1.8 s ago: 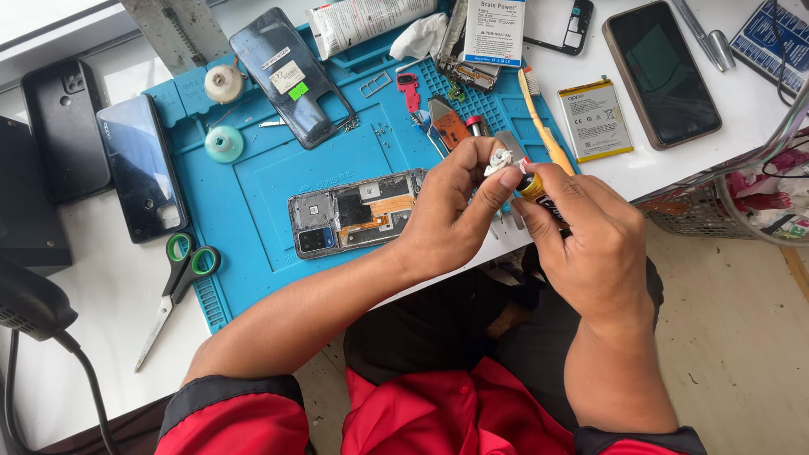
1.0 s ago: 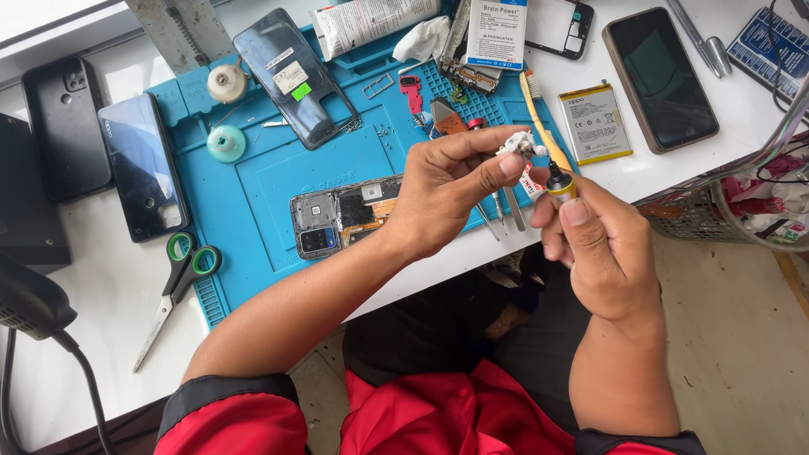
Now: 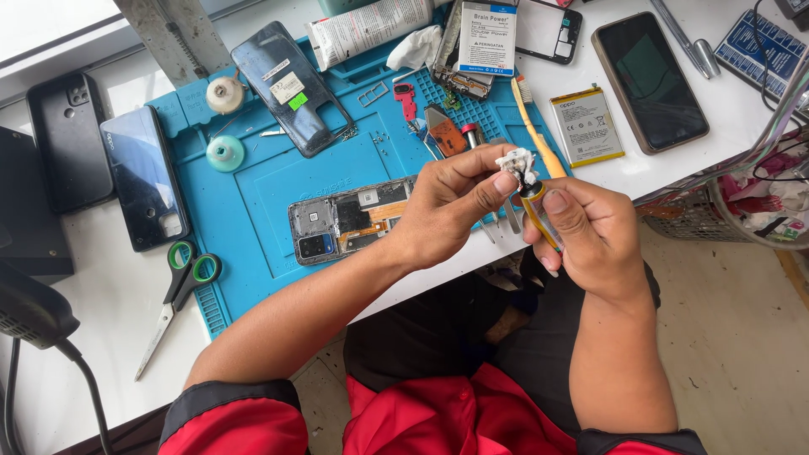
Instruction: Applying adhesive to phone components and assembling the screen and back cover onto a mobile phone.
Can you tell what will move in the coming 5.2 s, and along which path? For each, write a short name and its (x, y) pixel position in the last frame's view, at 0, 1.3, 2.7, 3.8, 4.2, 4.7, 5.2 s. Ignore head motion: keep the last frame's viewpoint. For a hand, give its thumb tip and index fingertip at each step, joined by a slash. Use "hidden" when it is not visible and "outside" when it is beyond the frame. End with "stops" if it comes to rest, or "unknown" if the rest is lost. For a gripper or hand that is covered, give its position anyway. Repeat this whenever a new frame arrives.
yellow glue tube with black nozzle: (540, 212) (545, 194) (550, 173) (577, 174) stops
small crumpled tissue wad: (517, 164) (508, 162) (494, 151) (499, 148) stops
left hand: (514, 175)/(531, 153) (499, 174)/(513, 167) (501, 156)/(488, 193) (499, 157)/(517, 166) (500, 157)/(517, 171) stops
right hand: (554, 191)/(522, 201) (551, 209)/(550, 178) (530, 169)/(552, 163) (576, 179)/(564, 159) (583, 174)/(567, 152) (582, 180)/(566, 157) (580, 185)/(563, 161)

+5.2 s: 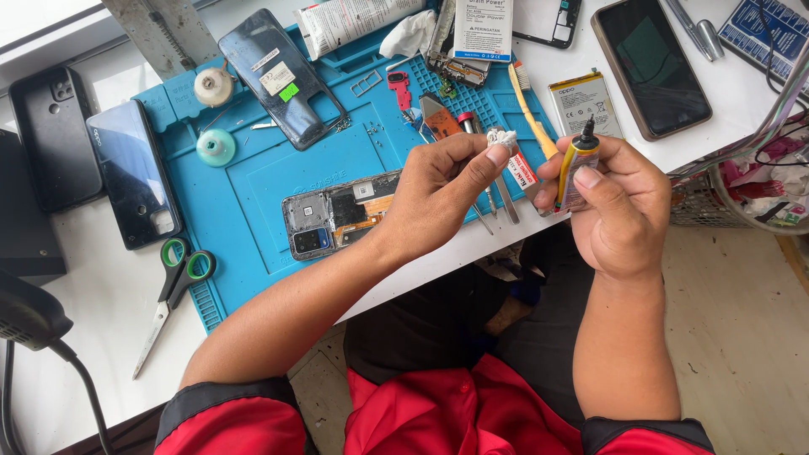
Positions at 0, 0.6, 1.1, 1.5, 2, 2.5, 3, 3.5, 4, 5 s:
yellow glue tube with black nozzle: (579, 164) (539, 170) (554, 172) (557, 170) (560, 170) (556, 170) (558, 171) (556, 181) (555, 180) (555, 171)
left hand: (502, 151)/(516, 162) (506, 160)/(523, 132) (501, 157)/(519, 139) (494, 143)/(506, 166) (487, 136)/(487, 186) (486, 137)/(487, 184) (487, 139)/(488, 186) (487, 140)/(489, 186) (488, 138)/(483, 193) (495, 144)/(511, 149)
right hand: (582, 174)/(563, 149) (551, 181)/(536, 154) (546, 178)/(550, 146) (555, 179)/(556, 142) (558, 177)/(558, 139) (554, 178)/(555, 141) (556, 177)/(554, 141) (541, 180)/(548, 141) (537, 182)/(550, 147) (548, 186)/(551, 170)

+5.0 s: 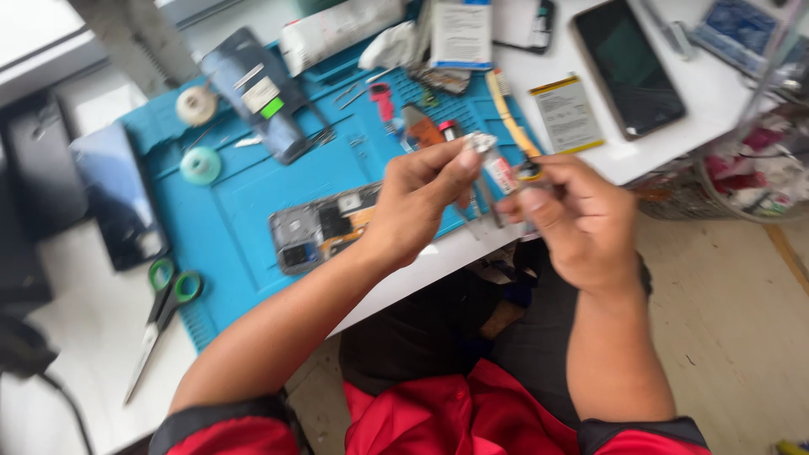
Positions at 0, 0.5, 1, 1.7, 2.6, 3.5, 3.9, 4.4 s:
yellow glue tube with black nozzle: (532, 178) (509, 188) (518, 184) (450, 202) (447, 222) (469, 236) stops
small crumpled tissue wad: (478, 144) (471, 158) (464, 157) (453, 150) (489, 166) (496, 174) stops
left hand: (472, 154)/(489, 158) (469, 175)/(464, 158) (461, 170)/(462, 157) (445, 154)/(444, 182) (465, 177)/(485, 173) (479, 184)/(482, 195) (475, 184)/(473, 197) (476, 187)/(475, 197)
right hand: (526, 193)/(529, 178) (509, 206)/(499, 188) (510, 196)/(531, 179) (486, 221)/(484, 201) (506, 192)/(513, 177) (513, 195)/(509, 194) (513, 196)/(508, 196) (506, 201)/(508, 195)

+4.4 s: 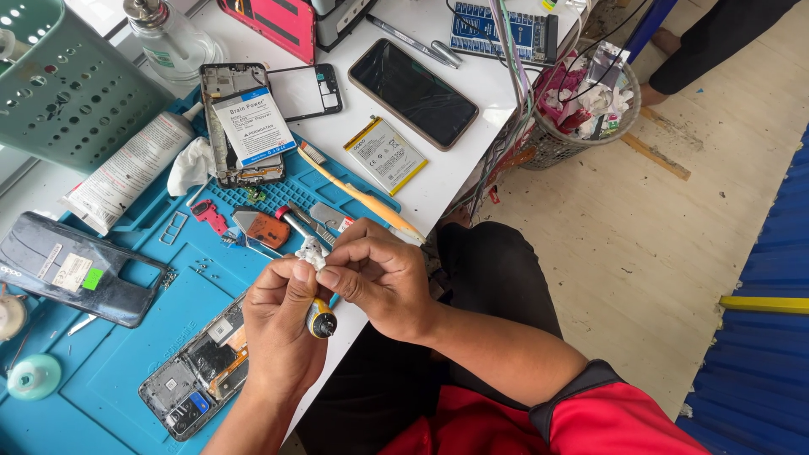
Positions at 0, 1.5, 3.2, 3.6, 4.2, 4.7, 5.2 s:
yellow glue tube with black nozzle: (321, 320) (316, 316) (293, 308) (282, 310) (282, 300) (273, 272) (291, 278)
small crumpled tissue wad: (311, 255) (326, 238) hidden hidden hidden hidden hidden
left hand: (305, 268)/(310, 276) (294, 260)/(324, 258) (286, 261)/(305, 256) (275, 266)/(296, 264) (255, 261)/(306, 270) (260, 258)/(311, 256) (260, 256)/(323, 261)
right hand: (325, 276)/(328, 268) (341, 256)/(345, 252) (729, 150)/(735, 161) (717, 85)/(693, 85) (542, 236)/(547, 230) (533, 236)/(532, 242) (541, 231)/(537, 227)

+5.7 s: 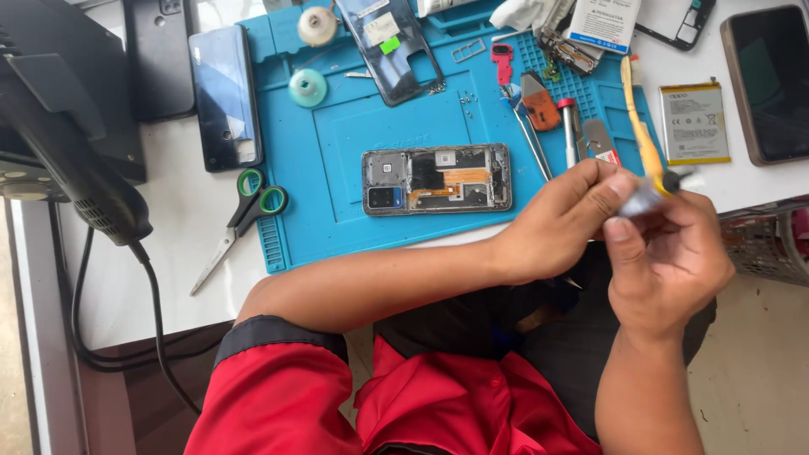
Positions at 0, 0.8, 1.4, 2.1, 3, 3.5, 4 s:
yellow glue tube with black nozzle: (651, 196) (770, 251) (747, 271) (739, 273) (734, 265) (725, 261) (726, 259)
blue phone back cover with green sticker: (384, 34) (384, 34) (384, 34) (341, 2) (313, 87) (354, 92) (367, 87)
left hand: (624, 177)/(628, 199) (640, 272)/(644, 251) (606, 203)/(599, 156) (396, 64)/(415, 37) (338, 6)/(332, 24) (381, 18)/(376, 41) (394, 31)/(387, 37)
right hand: (621, 224)/(643, 207) (774, 261)/(748, 253) (750, 278)/(728, 275) (749, 278)/(729, 282) (744, 268)/(720, 265) (734, 266)/(710, 264) (735, 264)/(712, 264)

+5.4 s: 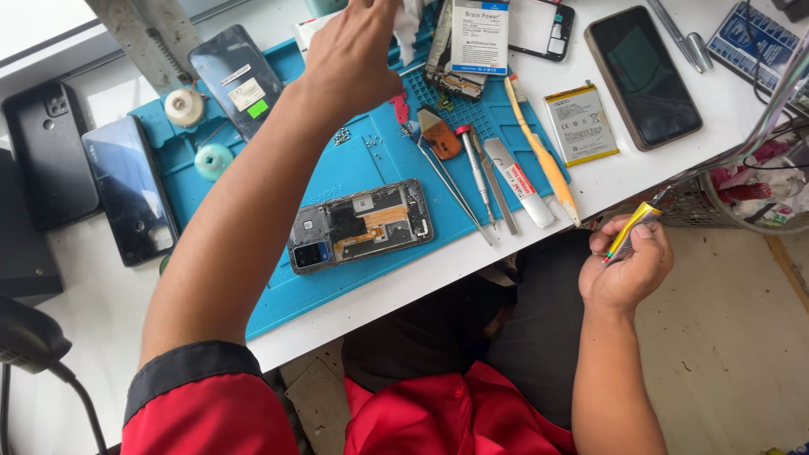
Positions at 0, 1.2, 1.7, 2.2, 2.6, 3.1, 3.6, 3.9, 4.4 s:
yellow glue tube with black nozzle: (632, 233) (639, 236) (641, 234) (637, 231) (637, 239) (629, 228) (628, 228) (626, 229) (621, 188)
larger crumpled white cloth: (408, 25) hidden hidden hidden hidden hidden (419, 59) stops
phone frame with Brain Power battery on top: (474, 40) (470, 55) (477, 41) (484, 26) (491, 13) (475, 30) (458, 48) stops
left hand: (382, 76)/(398, 4) (502, 16)/(476, 17) unknown
right hand: (638, 234)/(617, 233) (645, 238)/(624, 236) (646, 237)/(627, 235) (643, 236)/(624, 235) (645, 242)/(627, 241) (640, 231)/(627, 228) (632, 231)/(635, 215) (633, 237)/(646, 242) (641, 256)/(636, 245)

